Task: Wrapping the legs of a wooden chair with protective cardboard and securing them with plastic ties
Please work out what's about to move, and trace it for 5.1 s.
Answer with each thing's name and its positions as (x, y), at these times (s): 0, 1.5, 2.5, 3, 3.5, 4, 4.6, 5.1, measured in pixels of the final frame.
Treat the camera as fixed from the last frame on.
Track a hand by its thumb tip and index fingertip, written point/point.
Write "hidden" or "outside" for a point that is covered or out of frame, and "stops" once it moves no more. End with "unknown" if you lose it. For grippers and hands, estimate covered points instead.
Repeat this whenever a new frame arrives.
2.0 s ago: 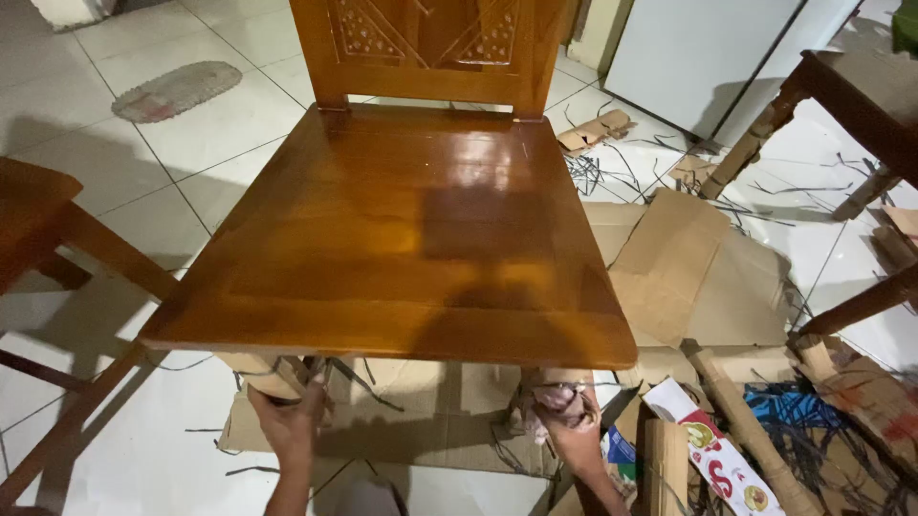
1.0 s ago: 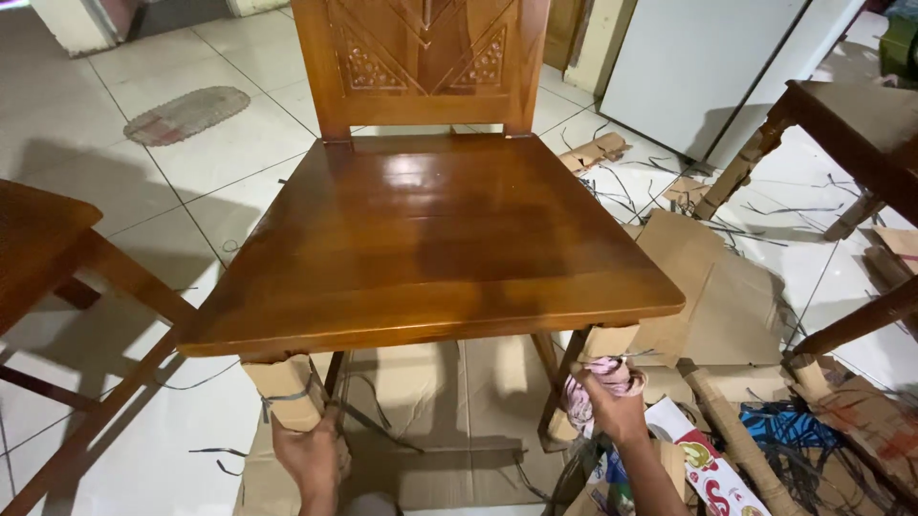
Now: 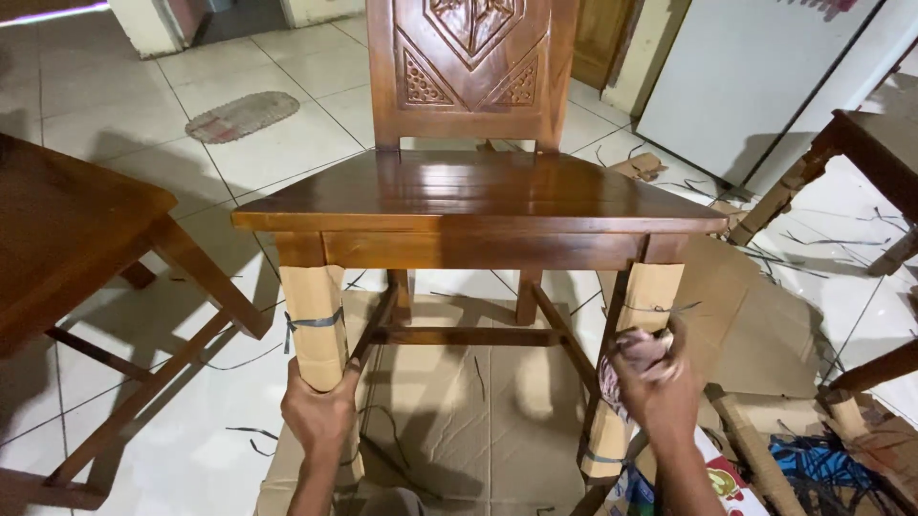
pink patterned rag: (635, 363) (497, 317) (474, 316) (378, 320) (364, 349) (371, 299) (366, 325) (539, 312)
left hand: (352, 367)/(319, 363) (352, 348)/(317, 348) (353, 350)/(315, 347) (354, 340)/(317, 341) (353, 346)/(315, 342) (356, 347)/(318, 348) stops
right hand: (612, 354)/(671, 315) (497, 307)/(481, 306) (474, 328)/(468, 312) (375, 342)/(380, 311) (368, 370)/(348, 355) (374, 280)/(356, 293) (392, 319)/(374, 317) (533, 339)/(547, 314)

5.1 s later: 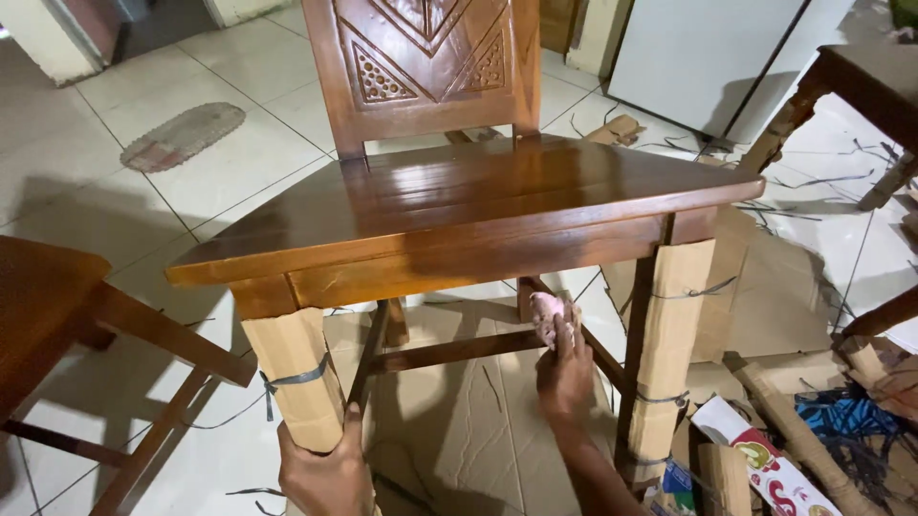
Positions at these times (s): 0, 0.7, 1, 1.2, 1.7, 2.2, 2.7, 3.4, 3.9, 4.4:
carved wooden chair: (459, 201) (464, 194) (459, 203) (458, 200) (458, 207) (459, 221) (466, 268) (457, 264) (443, 248) (446, 259)
pink patterned rag: (549, 318) (517, 335) (474, 413) (509, 499) hidden hidden hidden hidden hidden hidden
left hand: (353, 405)/(313, 418) (354, 406)/(312, 419) (353, 411)/(312, 425) (353, 408)/(311, 422) (356, 414)/(316, 426) (357, 434)/(313, 442) (354, 463)/(306, 468) (344, 415)/(315, 406) (337, 389)/(310, 393) (499, 456)/(454, 412)
right hand: (547, 349)/(557, 318) (534, 334)/(525, 314) (463, 406)/(482, 433) (508, 514)/(511, 476) outside (688, 414)/(692, 429) (673, 421)/(659, 403) (590, 452)/(611, 481) (563, 449)/(560, 433) (584, 441)/(577, 446)

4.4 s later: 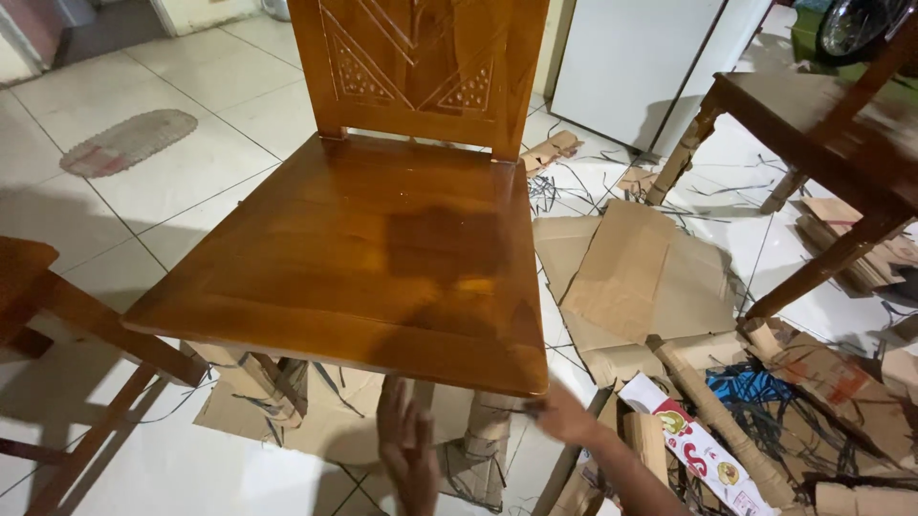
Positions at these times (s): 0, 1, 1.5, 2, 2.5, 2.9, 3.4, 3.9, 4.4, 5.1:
carved wooden chair: (380, 244) (379, 243) (383, 249) (385, 224) (381, 213) (390, 256) (417, 249) (424, 247) (420, 235) (420, 240)
left hand: (426, 414)/(388, 381) (385, 343)/(379, 334) (365, 343)/(347, 329) (382, 296)/(355, 282) (335, 291)/(334, 281) (261, 317)/(275, 308) (252, 362)/(283, 358) (289, 425)/(335, 407) (238, 372)/(260, 360) (369, 456)/(356, 443)
right hand: (509, 406)/(504, 413) (511, 259)/(484, 269) (493, 262)/(478, 275) (497, 227)/(475, 237) (472, 234)/(470, 245) (427, 315)/(458, 321) (509, 345)/(492, 339) (546, 306)/(555, 308) (527, 338)/(544, 339) (578, 465)/(582, 450)

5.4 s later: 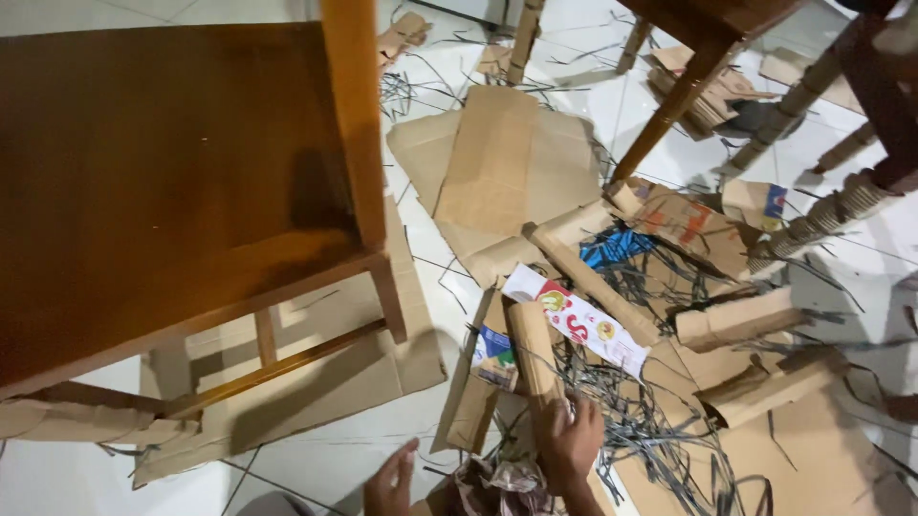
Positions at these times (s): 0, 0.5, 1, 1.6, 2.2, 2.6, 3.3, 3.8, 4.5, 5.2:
folded brown cardboard strip: (536, 365) (536, 365) (542, 353) (364, 442) (260, 382) (261, 365) (273, 363) stops
white and red printed cardboard piece: (577, 321) (573, 322) (496, 351) stops
left hand: (404, 454)/(414, 443) (437, 471)/(446, 467) (440, 470)/(451, 464) (406, 465)/(398, 442) (263, 393)/(289, 390) (270, 382)/(298, 368) (272, 371)/(257, 356) (249, 364)/(242, 376) (251, 375)/(248, 377) (244, 397)/(241, 371)
right hand: (560, 402)/(565, 392) (572, 374)/(573, 347) (577, 371)/(577, 356) (425, 452)/(413, 421) (309, 375)/(279, 353) (310, 368)/(285, 341) (318, 360)/(299, 347) (313, 367)/(310, 346) (326, 361)/(317, 335) (332, 348)/(329, 339)

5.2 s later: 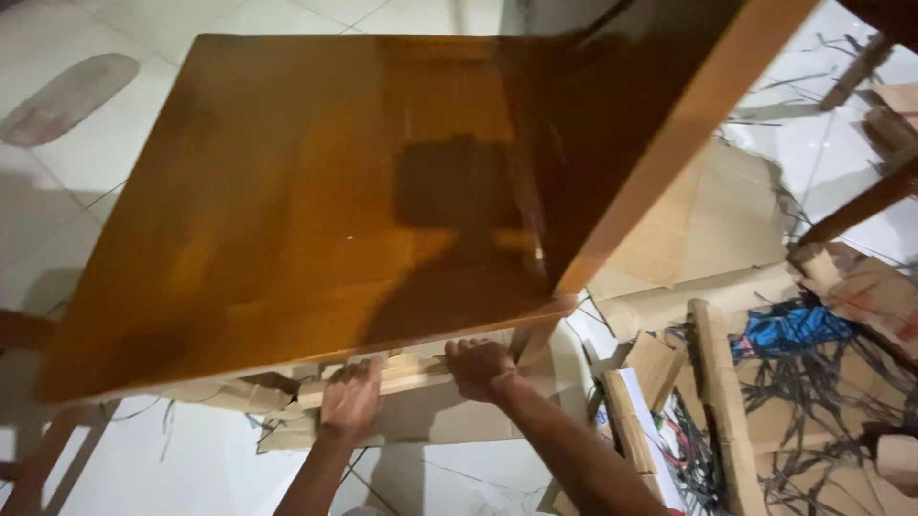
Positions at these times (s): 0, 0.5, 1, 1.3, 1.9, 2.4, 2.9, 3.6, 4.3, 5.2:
black plastic tie: hidden hidden hidden hidden (580, 330) (511, 429) stops
left hand: (370, 396)/(371, 370) (454, 374)/(449, 354) (452, 368)/(451, 364) (459, 373)/(453, 363) (457, 376)/(453, 365) (460, 371)/(461, 353) (463, 367)/(458, 357) (469, 358)/(468, 351) (459, 372)/(461, 355) (462, 362)/(461, 362)
right hand: (461, 371)/(458, 359) (457, 374)/(458, 356) (503, 402)/(494, 378) (578, 414)/(577, 382) (588, 373)/(579, 351) (524, 491)/(533, 499) (557, 416)/(553, 408) outside/(624, 511) outside (516, 398)/(514, 396)

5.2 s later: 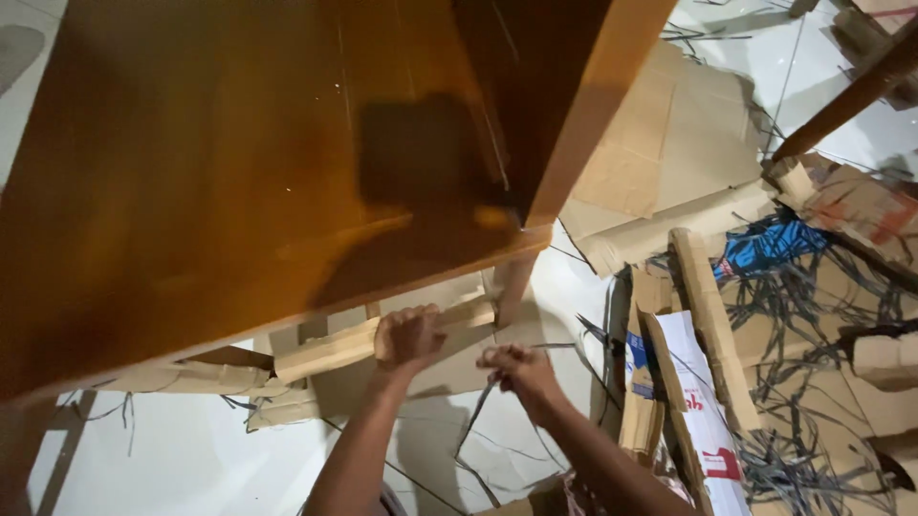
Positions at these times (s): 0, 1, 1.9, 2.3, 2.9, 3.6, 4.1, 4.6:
black plastic tie: (491, 381) (479, 386) (473, 379) (468, 375) stops
left hand: (435, 326)/(434, 326) (441, 332)/(433, 330) (436, 331)/(458, 310) (432, 320)/(452, 307) (439, 322)/(448, 310) (451, 329)/(446, 311) (417, 326)/(434, 312) (443, 334)/(434, 315)
right hand: (492, 356)/(491, 353) (464, 322)/(466, 329) (455, 327)/(456, 321) (463, 317)/(471, 329) (458, 313)/(462, 317) (459, 337)/(468, 322) (457, 324)/(464, 319) (456, 321)/(469, 319)

